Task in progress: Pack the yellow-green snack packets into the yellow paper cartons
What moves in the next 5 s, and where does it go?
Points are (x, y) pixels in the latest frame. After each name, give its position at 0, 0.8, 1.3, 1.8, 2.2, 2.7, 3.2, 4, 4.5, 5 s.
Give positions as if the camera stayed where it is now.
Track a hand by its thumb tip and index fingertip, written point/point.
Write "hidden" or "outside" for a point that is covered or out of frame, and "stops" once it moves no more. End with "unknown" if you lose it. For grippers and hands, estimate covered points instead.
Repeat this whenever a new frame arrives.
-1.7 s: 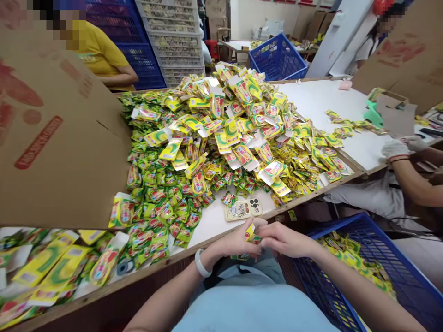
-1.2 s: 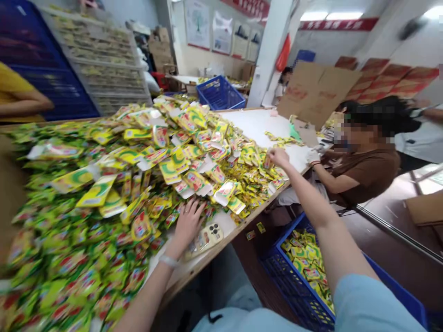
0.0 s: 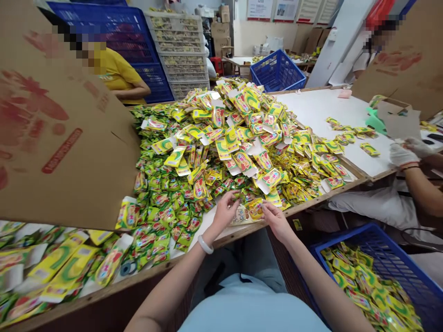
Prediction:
yellow paper carton: (200, 188) (194, 192) (179, 198) (222, 224) (225, 235) (206, 234) (194, 234) stops
bunch of yellow-green snack packets: (255, 209) (243, 214) (251, 212) (232, 209) (236, 224) hidden hidden hidden hidden hidden
yellow paper carton: (242, 160) (242, 160) (242, 160) (242, 160) (242, 160) (242, 160) (242, 160) (234, 154) (230, 192) (232, 213)
bunch of yellow-green snack packets: hidden hidden hidden hidden hidden (219, 208) (213, 204) (262, 199) (257, 180) (236, 195)
left hand: (240, 201)/(240, 203) (213, 193)/(206, 192) (192, 199)/(185, 193) (240, 239)/(234, 218) (241, 254)/(236, 216) (218, 247)/(214, 214) (198, 200)/(199, 204) (236, 164)/(245, 157) (241, 203)/(239, 199) unknown
right hand: (261, 206)/(255, 209) (242, 219)/(240, 216) (251, 211)/(254, 211) (233, 212)/(228, 211) (242, 225)/(241, 229) (227, 214)/(219, 214) (218, 200)/(220, 200) (260, 202)/(260, 203) (258, 185)/(259, 183) (239, 197)/(249, 205)

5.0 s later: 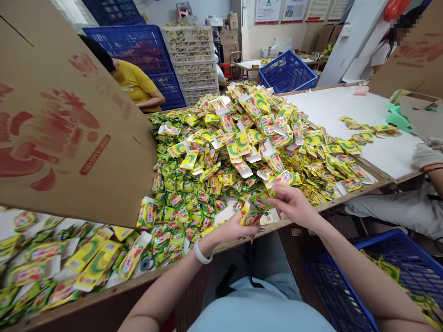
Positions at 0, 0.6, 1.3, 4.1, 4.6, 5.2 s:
yellow paper carton: (208, 231) (208, 231) (213, 247) hidden hidden hidden
yellow paper carton: (258, 215) (251, 249) hidden hidden hidden hidden
right hand: (265, 200)/(275, 209) (262, 238)/(269, 246) (227, 238)/(232, 225) unknown

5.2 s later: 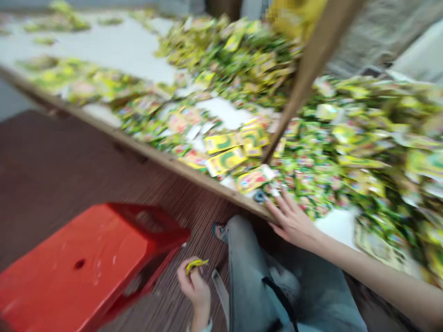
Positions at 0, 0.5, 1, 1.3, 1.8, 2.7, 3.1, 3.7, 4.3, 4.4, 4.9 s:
yellow snack packet: (196, 265) (442, 255) outside outside outside outside outside hidden hidden hidden hidden
left hand: (195, 260)/(197, 259) (403, 246)/(382, 231) (400, 217)/(397, 218) outside outside outside outside outside outside/(432, 215) outside outside
right hand: (272, 223)/(264, 203) (442, 260)/(401, 248) outside outside outside outside outside outside outside outside outside

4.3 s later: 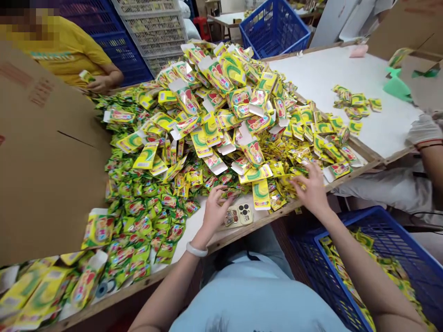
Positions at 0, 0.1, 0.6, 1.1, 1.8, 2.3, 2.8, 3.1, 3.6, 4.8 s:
yellow paper carton: (261, 194) (261, 194) (261, 194) (255, 194) (254, 230) (255, 245) hidden hidden hidden hidden
bunch of yellow-green snack packets: (298, 183) (284, 181) (260, 214) (304, 205) (260, 230) hidden hidden hidden hidden hidden
yellow paper carton: (256, 173) (256, 173) (256, 173) (256, 173) (256, 173) (256, 173) (256, 173) (256, 173) (256, 173) (239, 188)
bunch of yellow-green snack packets: hidden hidden hidden hidden hidden hidden hidden (270, 198) (246, 199) (287, 184)
left hand: (233, 196)/(231, 198) (236, 197)/(234, 201) (256, 216)/(253, 223) (262, 197)/(271, 196) (266, 249)/(264, 227) (270, 262)/(270, 230) (240, 190)/(244, 186) (231, 186)/(231, 187) (237, 192)/(232, 196) (239, 182)/(240, 168)
right hand: (288, 183)/(290, 185) (284, 184)/(284, 187) (261, 219)/(261, 207) (305, 207)/(302, 208) (266, 234)/(257, 234) (272, 259)/(262, 262) unknown

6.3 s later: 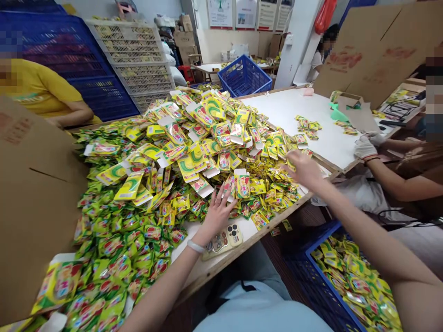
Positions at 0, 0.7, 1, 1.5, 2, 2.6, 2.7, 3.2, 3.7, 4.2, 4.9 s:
yellow paper carton: (242, 184) (242, 184) (242, 184) (247, 184) (246, 201) (249, 247) (251, 251) (303, 146) (316, 154) stops
bunch of yellow-green snack packets: hidden (257, 206) (252, 214) (274, 210) (278, 196) (260, 230) hidden hidden hidden hidden hidden
yellow paper carton: (229, 187) (229, 187) (229, 187) (229, 187) (229, 187) (229, 187) (229, 187) (229, 187) (229, 187) (229, 187) (238, 191)
bunch of yellow-green snack packets: hidden hidden hidden hidden hidden hidden hidden hidden (250, 210) (242, 222) (269, 220)
left hand: (229, 209)/(238, 202) (249, 205)/(249, 209) (254, 219)/(246, 211) (249, 189)/(238, 187) (255, 212)/(249, 208) (265, 271)/(266, 243) (266, 278)/(269, 243) (230, 213)/(239, 199) (232, 223)/(238, 218) (236, 214)/(237, 226) (239, 201)/(235, 182)
right hand: (277, 170)/(281, 166) (262, 208)/(263, 215) (256, 211)/(257, 216) (270, 216)/(270, 216) (275, 203)/(275, 199) (263, 239)/(258, 241) (266, 246)/(266, 258) (293, 159)/(299, 157) (251, 201)/(250, 204) (249, 216)/(247, 220) (267, 225)/(264, 219)

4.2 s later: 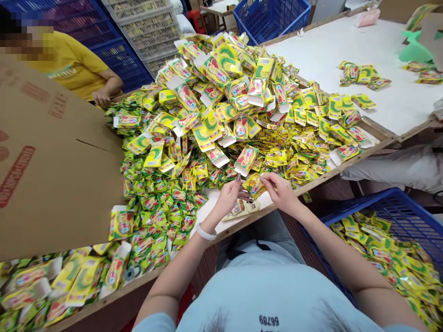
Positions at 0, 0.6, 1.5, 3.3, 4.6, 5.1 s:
bunch of yellow-green snack packets: (253, 186) (282, 185) (284, 184) hidden hidden hidden
bunch of yellow-green snack packets: hidden hidden hidden hidden (267, 192) (256, 210)
yellow paper carton: (217, 156) (217, 156) (217, 156) (217, 156) (217, 156) (233, 164)
left hand: (247, 179)/(249, 189) (251, 165)/(246, 146) unknown
right hand: (262, 181)/(259, 184) (279, 189)/(277, 184) (286, 190)/(286, 181) (273, 160)/(275, 155) (277, 202)/(269, 201) (261, 212)/(256, 208)

